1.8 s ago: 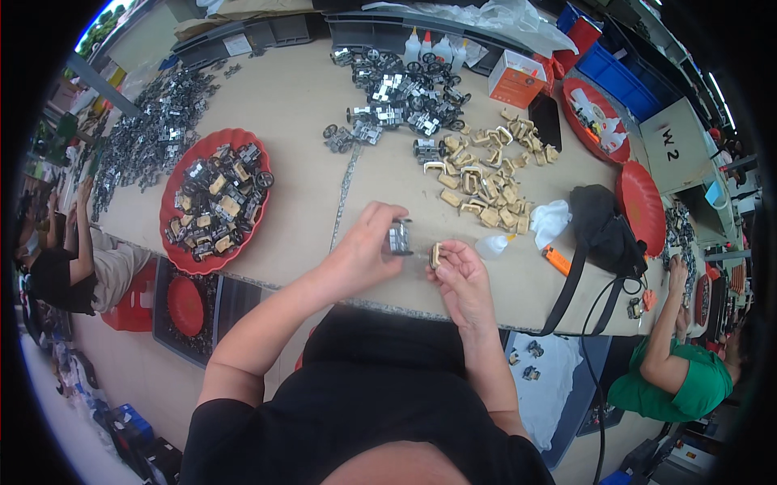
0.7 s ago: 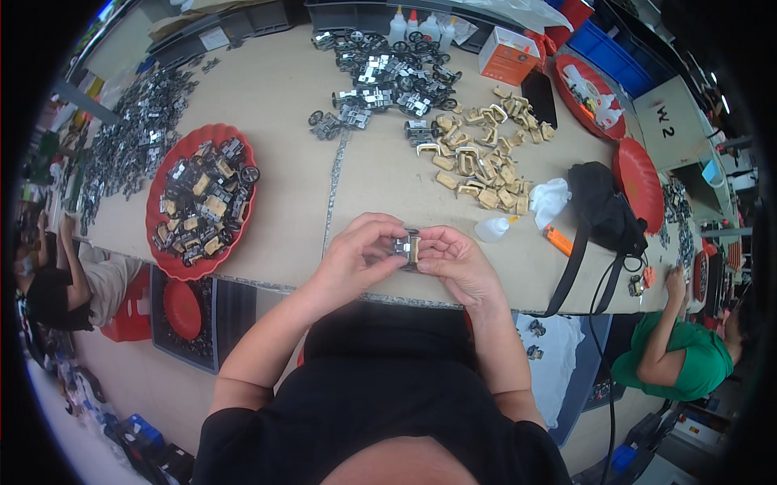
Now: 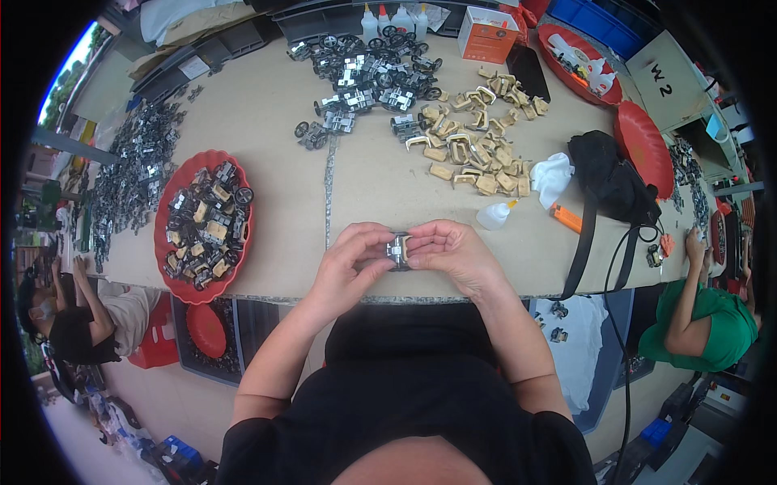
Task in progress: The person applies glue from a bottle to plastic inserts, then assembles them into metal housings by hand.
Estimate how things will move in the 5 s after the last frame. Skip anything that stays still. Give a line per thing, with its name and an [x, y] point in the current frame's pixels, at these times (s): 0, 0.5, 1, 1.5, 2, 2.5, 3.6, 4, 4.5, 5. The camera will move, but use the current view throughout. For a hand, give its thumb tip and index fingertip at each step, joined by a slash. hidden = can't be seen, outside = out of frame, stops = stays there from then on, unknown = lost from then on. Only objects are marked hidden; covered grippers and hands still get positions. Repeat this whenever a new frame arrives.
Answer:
metal toy car housing: [396, 251] [397, 250] [397, 251] [396, 252] [394, 249] [394, 249] [396, 264] [396, 263] [412, 236] [412, 238]
left hand: [389, 265]/[392, 239] [389, 264]/[394, 239] [390, 264]/[394, 241] [389, 266]/[394, 242] [389, 262]/[389, 239] [394, 262]/[388, 246] [392, 271]/[395, 257] [385, 273]/[390, 257] [408, 257]/[400, 221] [411, 254]/[406, 224]
right hand: [414, 263]/[410, 238] [415, 259]/[410, 236] [413, 258]/[410, 245] [412, 265]/[408, 245] [414, 257]/[416, 234] [399, 271]/[401, 250] [411, 275]/[410, 258] [412, 268]/[407, 240] [424, 246]/[425, 219] [421, 253]/[422, 224]

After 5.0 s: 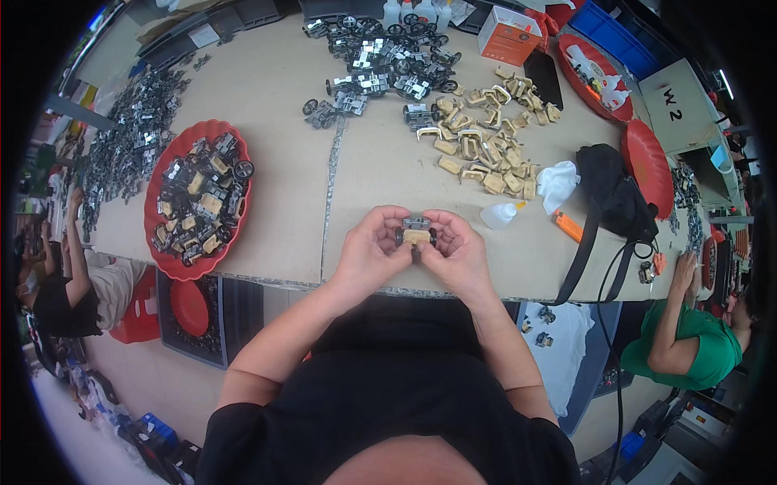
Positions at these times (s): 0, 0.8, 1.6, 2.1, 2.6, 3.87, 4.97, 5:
metal toy car housing: [416, 229] [416, 229] [416, 229] [416, 229] [415, 245] [183, 194] stops
tan plastic insert: [416, 236] [416, 238] [416, 238] [416, 237] [415, 232] [179, 188] stops
tan plastic insert: [449, 164] [449, 164] [449, 164] [449, 164] [449, 164] [449, 164] [416, 215] [417, 215]
left hand: [412, 245]/[409, 214] [412, 250]/[410, 219] [416, 245]/[409, 217] [414, 241]/[410, 218] [410, 231]/[417, 218] [314, 177]/[310, 153] [405, 208]/[417, 196] [405, 210]/[417, 197]
right hand: [421, 244]/[425, 215] [424, 242]/[427, 218] [422, 244]/[426, 215] [421, 245]/[426, 217] [432, 230]/[428, 223] [469, 243]/[459, 239] [507, 220]/[496, 205] [507, 220]/[496, 206]

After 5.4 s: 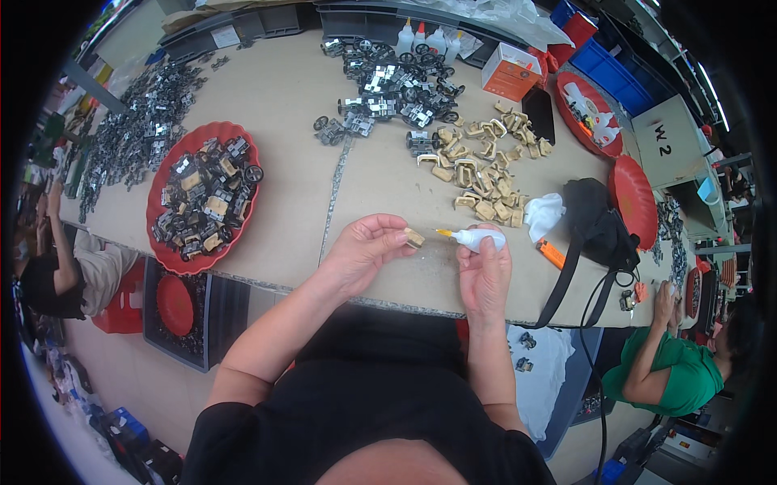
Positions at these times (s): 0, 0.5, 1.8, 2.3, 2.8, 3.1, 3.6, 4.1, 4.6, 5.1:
white glue bottle with yellow nozzle: [478, 240] [468, 253] [458, 258] [459, 259] [492, 242] stops
tan plastic insert: [413, 238] [412, 235] [411, 237] [410, 235] [410, 234] [417, 235] [448, 250] [449, 263] [442, 262] [424, 250]
metal toy car housing: [329, 130] [329, 130] [329, 130] [329, 130] [329, 130] [329, 130] [329, 130] [329, 130] [329, 132] [409, 253]
left hand: [402, 235]/[410, 225] [400, 231]/[409, 225] [401, 234]/[410, 229] [398, 233]/[405, 227] [398, 231]/[407, 223] [404, 229]/[415, 223] [434, 240]/[444, 229] [442, 245]/[447, 241] [342, 145]/[318, 125] [413, 273]/[422, 226]
right hand: [492, 240]/[484, 229] [465, 257]/[473, 244] [446, 264]/[464, 252] [449, 263]/[466, 253] [483, 249]/[497, 238] [486, 244]/[501, 232] [493, 263]/[497, 242] [460, 268]/[448, 248] [450, 274]/[445, 248] [432, 264]/[432, 237]

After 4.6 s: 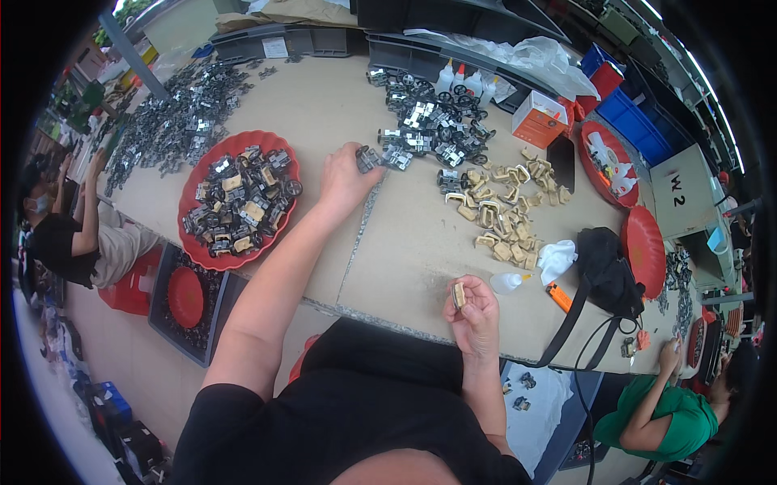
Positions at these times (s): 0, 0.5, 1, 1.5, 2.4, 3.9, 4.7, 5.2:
tan plastic insert: [459, 295] [442, 282] [438, 284] [435, 283] [427, 287] hidden [429, 287] [430, 286]
metal toy car housing: [368, 159] [431, 282] [432, 283] [427, 281] [424, 287] [415, 305] [428, 278] [433, 278]
left hand: [377, 173]/[357, 150] [431, 301]/[445, 259] [424, 297]/[434, 273] [423, 297]/[430, 275] [414, 304]/[420, 280] [396, 312]/[407, 299] [405, 301]/[418, 294] [421, 295]/[427, 267]
right hand: [464, 306]/[463, 282] [449, 296]/[452, 271] [443, 299]/[446, 271] [443, 295]/[440, 270] [435, 298]/[442, 273] [416, 321]/[421, 302] [428, 296]/[433, 273] [432, 295]/[442, 268]

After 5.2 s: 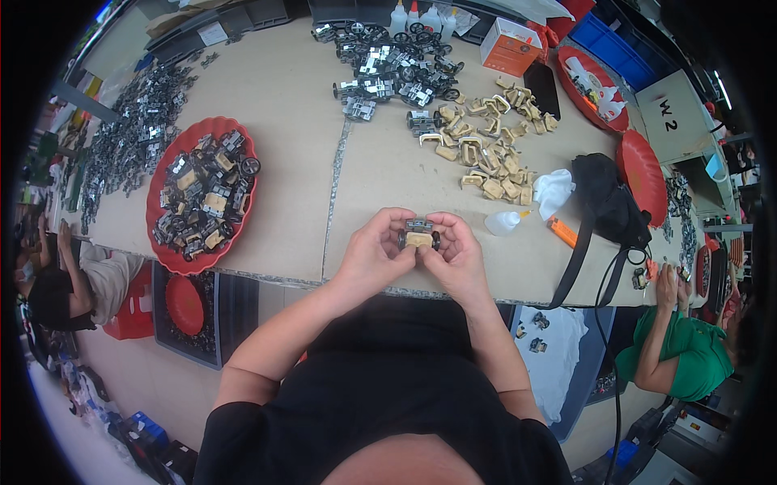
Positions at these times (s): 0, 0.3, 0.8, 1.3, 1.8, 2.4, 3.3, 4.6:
tan plastic insert: [419, 240] [417, 241] [420, 241] [420, 239] [417, 240] [417, 243] [424, 225] [416, 240]
left hand: [412, 251]/[412, 220] [412, 251]/[414, 220] [415, 252]/[414, 221] [416, 248]/[414, 219] [416, 244]/[415, 221] [414, 245]/[411, 225] [413, 234]/[420, 232] [414, 246]/[415, 232]
right hand: [423, 249]/[429, 218] [421, 250]/[428, 221] [424, 244]/[429, 219] [425, 245]/[430, 218] [421, 247]/[427, 221] [420, 250]/[425, 224] [444, 228]/[430, 238] [421, 246]/[427, 226]

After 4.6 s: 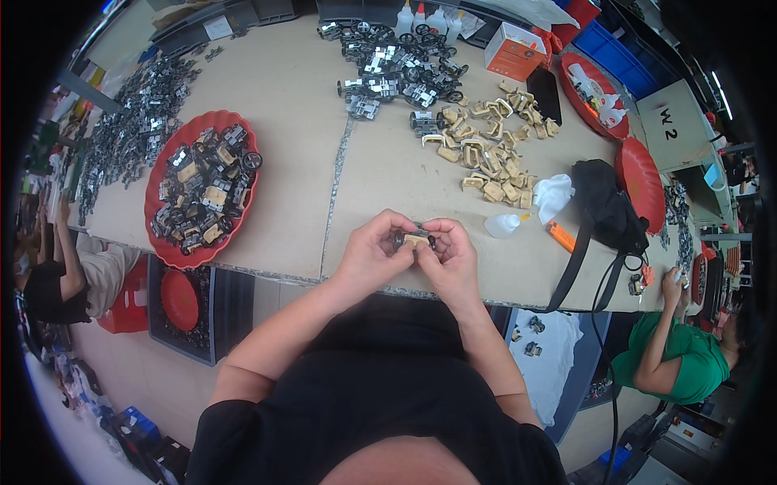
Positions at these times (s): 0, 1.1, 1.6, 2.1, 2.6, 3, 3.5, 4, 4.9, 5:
white glue bottle with yellow nozzle: [503, 224] [503, 224] [503, 224] [501, 225] [473, 233] [460, 230] [489, 227] [472, 240] [463, 248] [463, 248]
tan plastic insert: [415, 240] [241, 189] hidden hidden hidden hidden hidden hidden hidden hidden
metal toy car housing: [415, 234] [239, 179] hidden hidden hidden hidden hidden hidden hidden hidden
tan plastic insert: [474, 182] [474, 182] [474, 182] [470, 184] [449, 224] [425, 215] [417, 226] [413, 227] stops
left hand: [413, 246]/[415, 233] [238, 198]/[221, 178] [190, 178]/[186, 162] [462, 189]/[456, 177] [443, 220]/[453, 218] [419, 223]/[427, 206] [411, 225]/[422, 221] [406, 225]/[421, 219] stops
right hand: [420, 246]/[427, 227] [433, 240]/[441, 216] [442, 254]/[447, 239] [493, 238]/[519, 221] [470, 240]/[472, 215] [459, 241]/[461, 218] [489, 234]/[496, 217] [467, 244]/[476, 231] [455, 253]/[469, 241] [455, 253]/[469, 240]

